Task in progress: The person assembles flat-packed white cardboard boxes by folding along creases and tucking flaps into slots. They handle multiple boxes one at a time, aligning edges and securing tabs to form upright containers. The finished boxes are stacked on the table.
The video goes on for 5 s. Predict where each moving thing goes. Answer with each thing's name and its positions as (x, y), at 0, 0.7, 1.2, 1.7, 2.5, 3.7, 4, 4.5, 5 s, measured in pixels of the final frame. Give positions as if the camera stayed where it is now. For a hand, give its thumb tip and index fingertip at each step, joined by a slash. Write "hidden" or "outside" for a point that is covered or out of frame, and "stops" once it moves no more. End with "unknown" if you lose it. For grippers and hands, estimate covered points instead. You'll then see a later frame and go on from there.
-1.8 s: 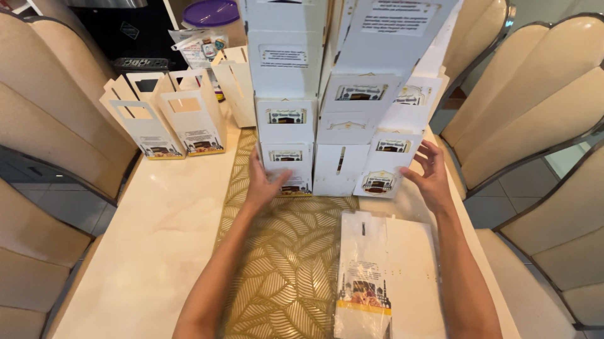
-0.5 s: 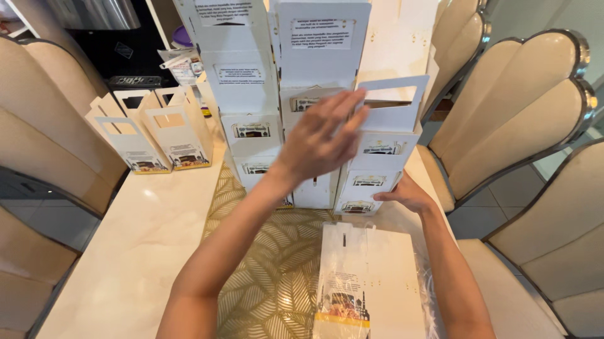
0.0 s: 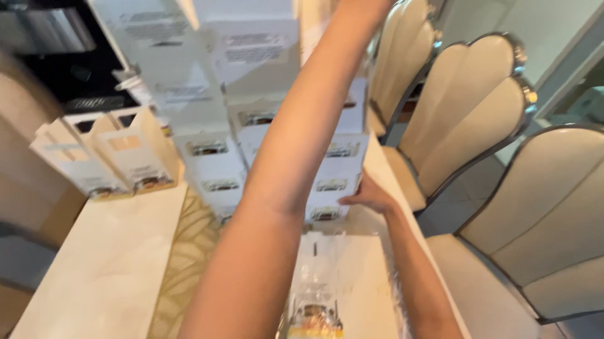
stack of white boxes with a handle flap and slotted top: (338, 127) (338, 113) (346, 120) (353, 129) (351, 127) (337, 115) stops
left hand: (359, 25)/(359, 18) outside (355, 38)/(385, 23) (382, 38)/(400, 16) (400, 54)/(417, 20) (365, 158)/(306, 134) (364, 179)/(342, 150) (369, 167)/(358, 134) (364, 174)/(359, 145)
right hand: (339, 203)/(344, 157) (341, 202)/(345, 154) (343, 204)/(345, 157) (395, 70)/(390, 44) (381, 55)/(372, 33) (366, 63)/(382, 1) (370, 65)/(388, 2) (367, 68)/outside (394, 59)/(366, 27)

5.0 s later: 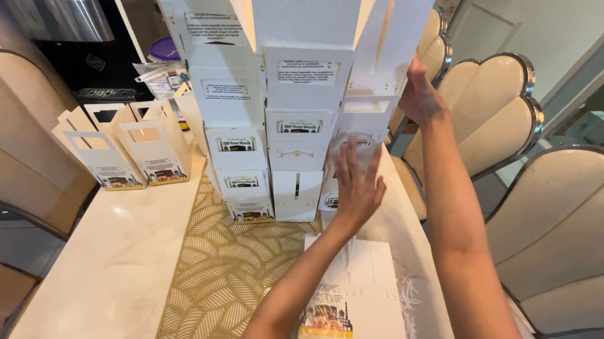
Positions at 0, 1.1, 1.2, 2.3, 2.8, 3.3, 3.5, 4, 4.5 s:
stack of white boxes with a handle flap and slotted top: (366, 118) (370, 131) (366, 131) (363, 121) stops
stack of white boxes with a slotted bottom flap: (299, 127) (303, 117) (302, 119) (308, 130) (311, 133) (309, 130) (308, 123) (308, 118) (310, 125)
left hand: (381, 177)/(381, 148) (321, 130)/(311, 98) (318, 130)/(309, 98) (297, 151)/(293, 118) (297, 103)/(296, 63) (298, 82)/(322, 41) (306, 66)/(322, 23) (310, 57)/(319, 8) (355, 62)/(317, 8)
right hand: (424, 69)/(394, 36) (405, 106)/(399, 69) (397, 106)/(395, 67) (416, 84)/(403, 63) (318, 193)/(321, 179) (302, 192)/(308, 184) (298, 199)/(306, 192) (307, 198)/(334, 170) (292, 182)/(341, 163)

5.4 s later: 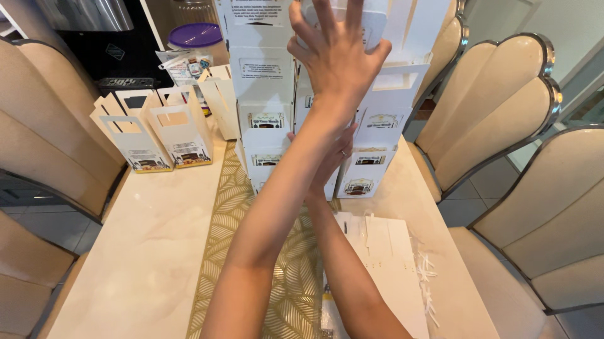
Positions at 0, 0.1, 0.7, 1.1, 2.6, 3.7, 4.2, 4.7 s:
left hand: (379, 42)/outside (379, 42)/outside (379, 44)/outside (356, 77)/(332, 29) (267, 170)/(251, 150) (392, 280)/(392, 258) (397, 269)/(397, 248) (395, 267)/(388, 241)
right hand: (288, 137)/(354, 128) (290, 138)/(351, 130) (304, 137)/(354, 132) (296, 143)/(354, 129) (366, 177)/(383, 153) (403, 275)/(421, 269) (400, 281)/(425, 275) (408, 280)/(430, 273)

